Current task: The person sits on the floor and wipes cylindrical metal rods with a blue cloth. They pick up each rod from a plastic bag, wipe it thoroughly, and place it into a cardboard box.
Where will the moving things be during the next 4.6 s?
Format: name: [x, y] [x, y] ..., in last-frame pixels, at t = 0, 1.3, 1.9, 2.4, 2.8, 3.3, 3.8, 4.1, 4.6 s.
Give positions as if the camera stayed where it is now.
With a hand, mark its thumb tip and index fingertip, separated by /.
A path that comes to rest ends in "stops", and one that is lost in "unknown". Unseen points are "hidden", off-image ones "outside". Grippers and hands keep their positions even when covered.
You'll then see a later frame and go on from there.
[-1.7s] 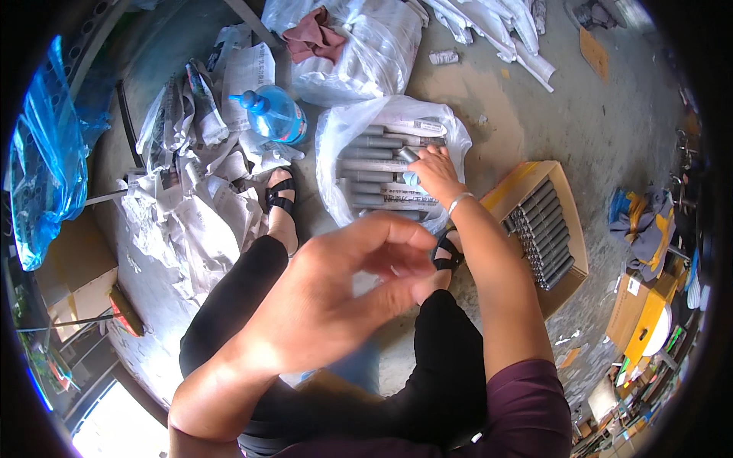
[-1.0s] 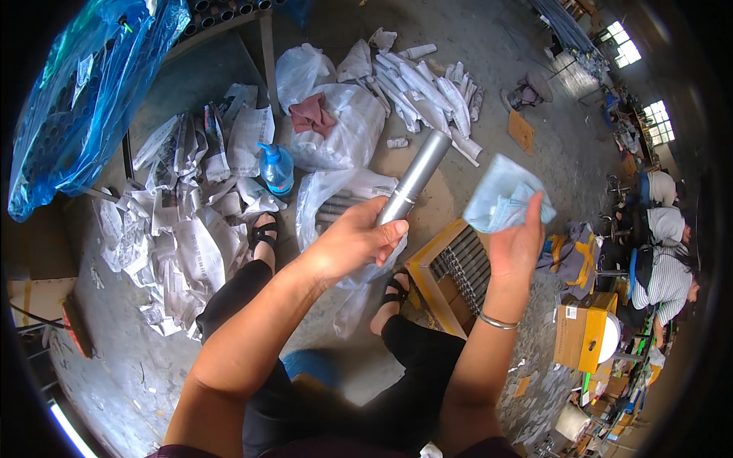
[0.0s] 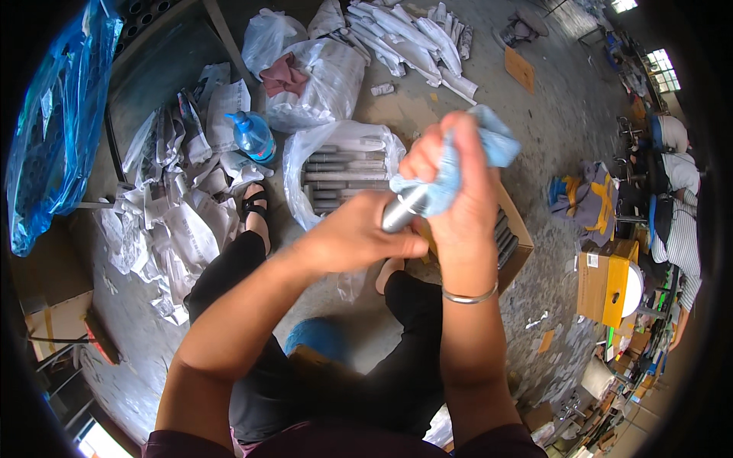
light blue cloth: [464, 155] [408, 165] [334, 209] [323, 200] [323, 201] [325, 211] [314, 214] [317, 226] [347, 213]
gray cylindrical metal rod: [417, 199] [384, 110] [252, 186] [231, 188] [230, 193] [237, 182] [232, 184] [236, 206] [233, 150]
left hand: [430, 250]/[415, 236] [379, 212]/[355, 198] [227, 88]/[271, 94] [234, 91]/[255, 107] [249, 98]/[264, 117] [211, 97]/[260, 101] [217, 95]/[264, 98] [193, 109]/[245, 92] [314, 141]/[343, 133]
right hand: [473, 115]/[450, 139] [373, 147]/[384, 146] [308, 228]/[314, 194] [304, 208]/[324, 197] [304, 209]/[321, 193] [300, 219]/[313, 205] [283, 226]/[300, 217] [291, 244]/[298, 246] [342, 188]/[326, 208]

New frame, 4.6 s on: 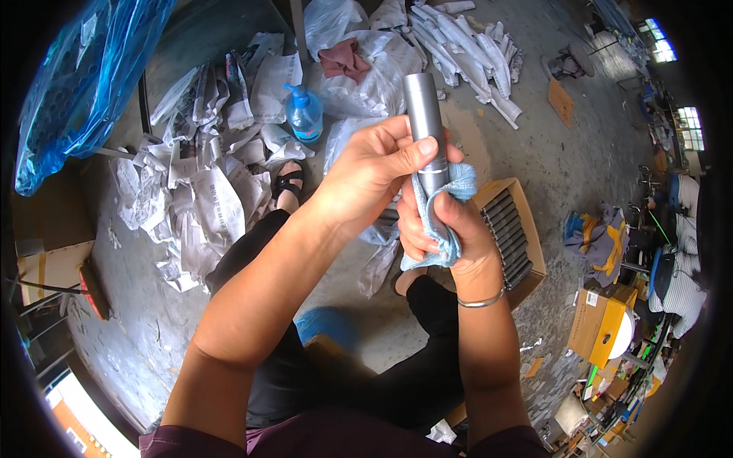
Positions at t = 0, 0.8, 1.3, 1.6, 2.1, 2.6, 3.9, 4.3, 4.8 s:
light blue cloth: [443, 218] [515, 189] [529, 197] [519, 195] [493, 190] [453, 199] [434, 211] [432, 213] [455, 193]
gray cylindrical metal rod: [427, 137] [468, 212] [499, 201] [495, 195] [504, 171] [478, 141] [430, 128] [406, 109] [413, 120]
left hand: [437, 142]/[451, 140] [469, 195]/[471, 213] [471, 218]/[468, 219] [469, 232]/[464, 205] [454, 223]/[450, 190] [428, 212]/[443, 166] [429, 145]/[437, 137] [403, 121]/[410, 109] [416, 135]/[414, 120]
right hand: [450, 195]/[415, 207] [548, 170]/[514, 157] [573, 169]/[550, 160] [561, 161]/[539, 158] [519, 164]/[495, 154] [439, 186]/[439, 171] [420, 199]/[411, 196] [404, 225]/[416, 210] [424, 190]/[434, 178]

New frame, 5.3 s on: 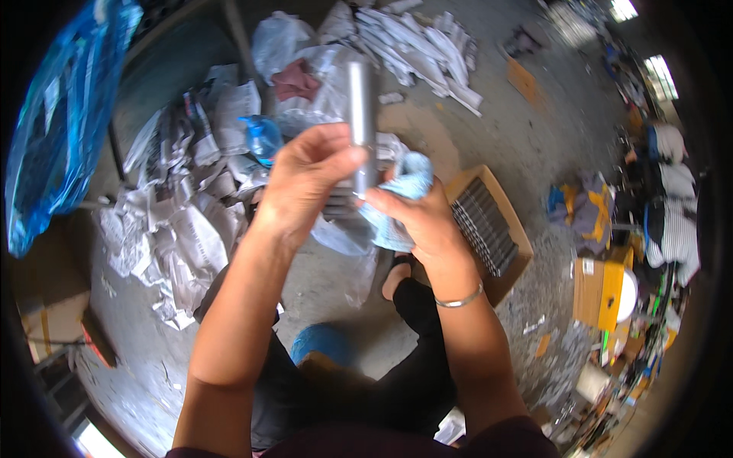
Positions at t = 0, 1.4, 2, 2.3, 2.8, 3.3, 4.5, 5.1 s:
light blue cloth: [400, 197] [487, 277] [502, 252] [413, 193] [360, 209] [410, 133] [416, 150] [483, 166]
gray cylindrical metal rod: [363, 129] [506, 260] [505, 243] hidden hidden hidden hidden hidden
gray cylindrical metal rod: hidden hidden hidden hidden hidden [372, 127] [397, 161] [428, 220]
left hand: [359, 150]/[355, 133] [400, 185]/[391, 177] [393, 186]/[383, 175] [372, 167]/[367, 160] [333, 155]/[337, 148] [363, 162]/[357, 158] [388, 213]/[377, 203] [412, 267]/[410, 256]
right hand: [371, 196]/[385, 180] [486, 266]/[491, 270] [490, 245]/[497, 254] [410, 197]/[413, 190] [364, 198]/[364, 196] [397, 110]/[386, 98] [401, 130]/[398, 143] [483, 161]/[450, 156]

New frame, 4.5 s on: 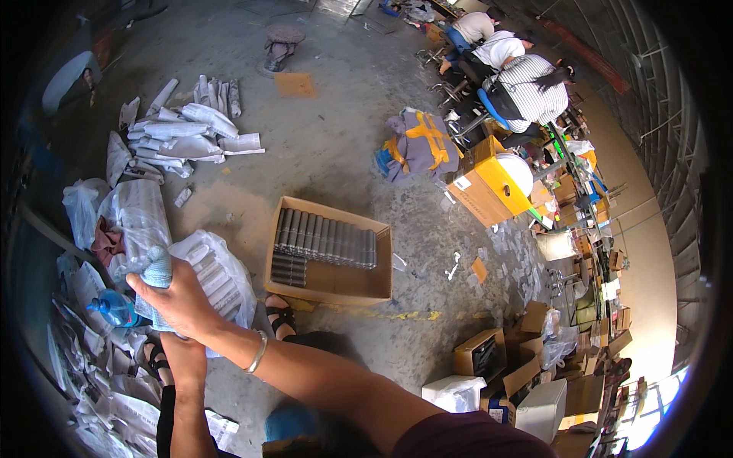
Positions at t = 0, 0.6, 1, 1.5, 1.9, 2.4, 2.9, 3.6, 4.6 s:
light blue cloth: [156, 278] [171, 275] [191, 255] [169, 265] [205, 245] [193, 249] [188, 254] [155, 303] [159, 386]
gray cylindrical metal rod: [164, 286] [187, 331] [194, 321] [184, 320] [195, 311] [185, 298] [183, 301] [138, 269] [130, 371]
left hand: [198, 321]/[188, 318] [226, 360]/[225, 349] [203, 369]/[215, 346] [214, 333]/[204, 330] [169, 343]/[224, 353] [177, 325]/[192, 335] [187, 351]/[176, 322] [173, 329]/[141, 290] [95, 384]/[105, 370]
right hand: [132, 279]/[145, 282] [148, 286]/[151, 284] [172, 255]/[172, 275] [140, 277]/[142, 267] [199, 231]/[183, 247] [176, 225]/[175, 243] [178, 232]/[171, 255] [132, 315]/[136, 311] [170, 415]/[153, 397]

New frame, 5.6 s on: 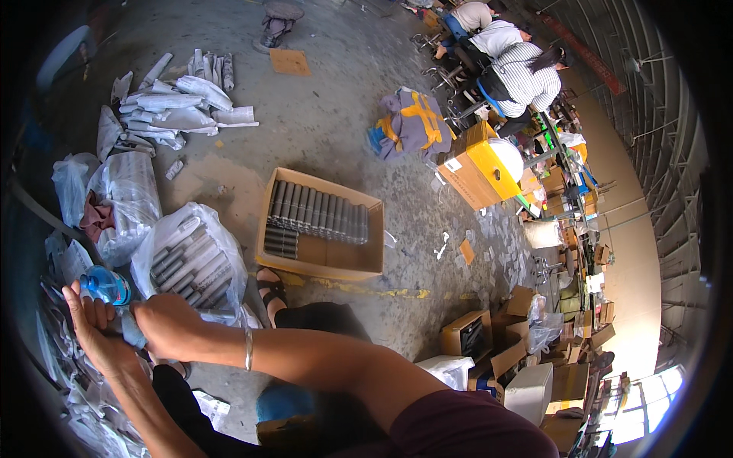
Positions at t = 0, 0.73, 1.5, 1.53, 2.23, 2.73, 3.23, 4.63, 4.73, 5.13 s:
light blue cloth: [134, 330] [138, 339] [144, 352] [142, 342] [138, 319] [156, 244] [189, 207] [177, 225] [174, 229] [174, 237]
gray cylindrical metal rod: [117, 324] [117, 338] [124, 352] [119, 344] [91, 302] [161, 293] [181, 275] [168, 253] [173, 235] [178, 223]
left hand: [66, 289]/[78, 279] [64, 309]/[72, 279] [67, 343]/[71, 292] [71, 328]/[77, 285] [91, 303]/[106, 285] [167, 312]/[186, 319] [170, 313]/[198, 316] [148, 289]/[168, 289] [156, 291]/[164, 286] [175, 298]/[147, 284]
right hand: [153, 336]/[154, 324] [157, 372]/[150, 351] [157, 389]/[148, 370] [152, 378]/[144, 358] [145, 352]/[133, 324] [143, 256]/[132, 259] [185, 193]/[170, 212] [166, 195]/[161, 224] [160, 200]/[158, 228] [165, 202]/[160, 223]

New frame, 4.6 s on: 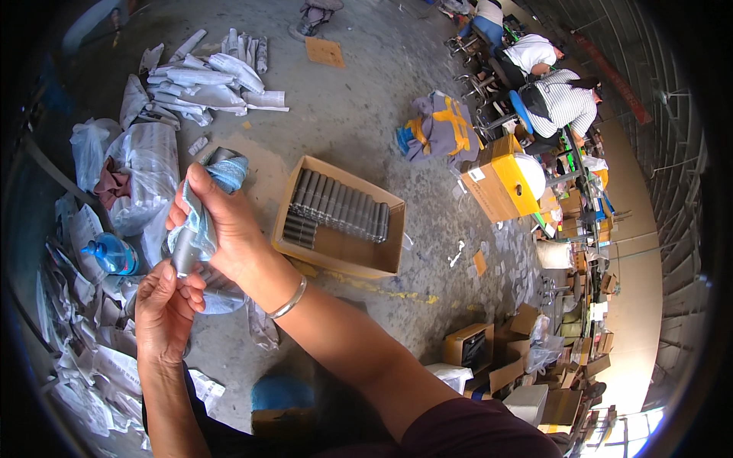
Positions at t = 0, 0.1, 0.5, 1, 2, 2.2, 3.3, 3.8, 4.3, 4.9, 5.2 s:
light blue cloth: [208, 200] [204, 205] [205, 213] [175, 236] [160, 321] [161, 293] [180, 278] [192, 250] [194, 240] [195, 232] [195, 231]
gray cylindrical metal rod: [195, 229] [202, 210] [209, 199] [176, 184] [119, 314] [114, 267] [120, 241] [98, 241] [114, 225] [127, 216] [133, 215]
left hand: [167, 264]/[188, 266] [175, 267]/[185, 263] [195, 277]/[166, 258] [171, 272]/[127, 245] [55, 283]/[77, 246] [75, 266]/[107, 237] [123, 266]/[136, 230] [107, 257]/[118, 230] [144, 268]/[131, 228] [159, 270]/[147, 238] [165, 275]/[151, 242]
right hand: [201, 167]/[190, 197] [193, 172]/[187, 201] [200, 174]/[190, 196] [147, 238]/[147, 236] [157, 354]/[151, 333] [149, 319]/[147, 299] [164, 297]/[164, 280] [179, 264]/[182, 252] [178, 249]/[182, 242] [177, 231]/[183, 231] [177, 230]/[182, 229]

